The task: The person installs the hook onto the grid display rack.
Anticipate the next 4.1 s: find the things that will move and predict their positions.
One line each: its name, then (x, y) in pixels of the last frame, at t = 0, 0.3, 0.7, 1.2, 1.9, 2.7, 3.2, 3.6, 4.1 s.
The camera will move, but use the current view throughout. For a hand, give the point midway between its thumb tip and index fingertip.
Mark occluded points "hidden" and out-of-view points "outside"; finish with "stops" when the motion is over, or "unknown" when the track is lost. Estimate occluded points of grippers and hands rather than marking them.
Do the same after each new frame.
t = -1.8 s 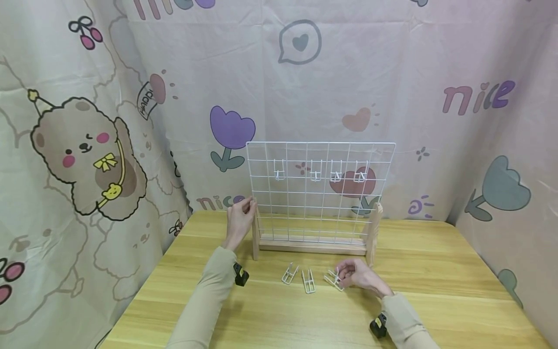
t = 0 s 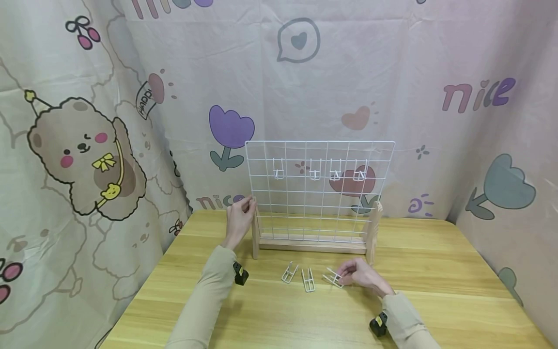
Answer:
white wire hook: (333, 278) (333, 277) (335, 275) (335, 271) (340, 258) (347, 245) (353, 237) (359, 229) (363, 220)
right hand: (334, 283) (334, 283) (334, 281) (334, 277) (338, 263) (345, 252) (351, 245) (357, 237) (362, 226)

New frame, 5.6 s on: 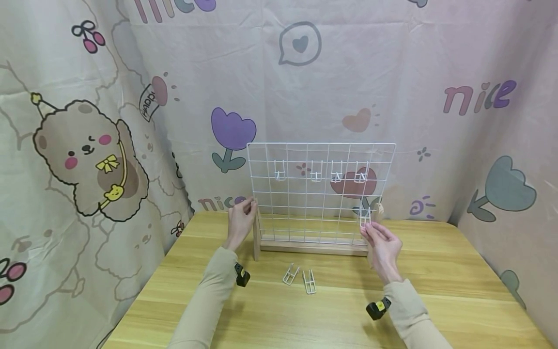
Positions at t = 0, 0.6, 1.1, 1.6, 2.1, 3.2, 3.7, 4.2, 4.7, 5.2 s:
white wire hook: (310, 282) (310, 282) (310, 282) (310, 282) (310, 282) (310, 282) (310, 282) (311, 283) (321, 282) (322, 282)
right hand: (364, 224) (365, 227) (365, 229) (365, 233) (356, 240) (304, 272) (302, 273) (302, 273) (315, 272) (320, 278)

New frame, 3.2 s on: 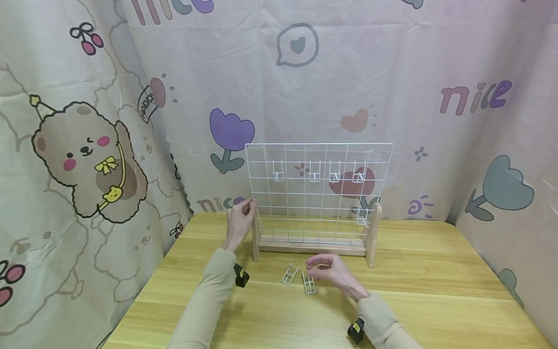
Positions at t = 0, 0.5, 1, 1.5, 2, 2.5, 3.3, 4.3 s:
white wire hook: (309, 282) (309, 282) (310, 283) (320, 282) stops
right hand: (303, 272) (301, 273) (301, 273) (314, 272) (319, 278) (321, 283) (321, 285) (322, 287)

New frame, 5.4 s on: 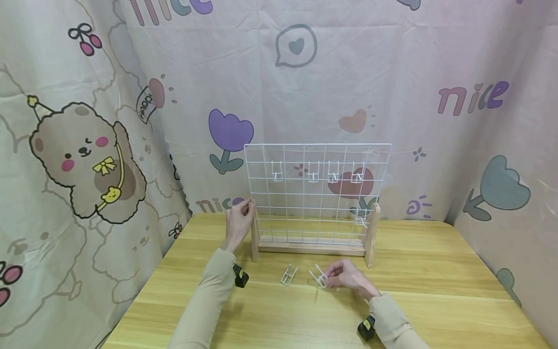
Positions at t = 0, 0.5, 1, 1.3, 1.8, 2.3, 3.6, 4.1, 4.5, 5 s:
white wire hook: (319, 277) (319, 269) (320, 263) (321, 258) (326, 251) (327, 241) (329, 226) (329, 219) stops
right hand: (320, 285) (318, 278) (318, 271) (319, 265) (322, 255) (324, 248) (327, 232) (327, 224) stops

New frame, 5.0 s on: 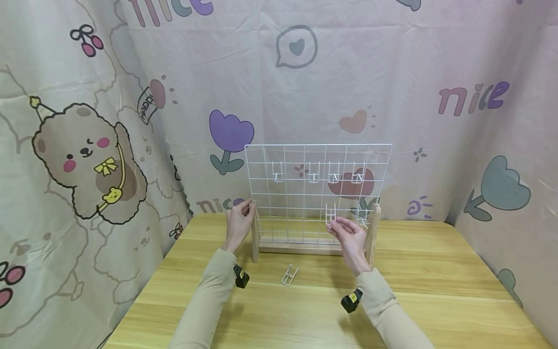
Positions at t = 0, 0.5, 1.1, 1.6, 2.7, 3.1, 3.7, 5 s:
white wire hook: (289, 275) (289, 275) (289, 275) (289, 275) (289, 275) (289, 275) (289, 275) (308, 274)
right hand: (329, 223) (329, 222) (328, 225) (328, 226) (325, 234) (293, 262) (286, 268) (304, 266)

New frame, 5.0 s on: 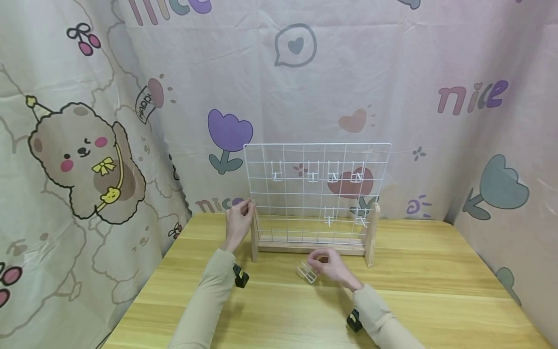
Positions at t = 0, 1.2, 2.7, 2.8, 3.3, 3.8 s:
right hand: (303, 266) (310, 280) stops

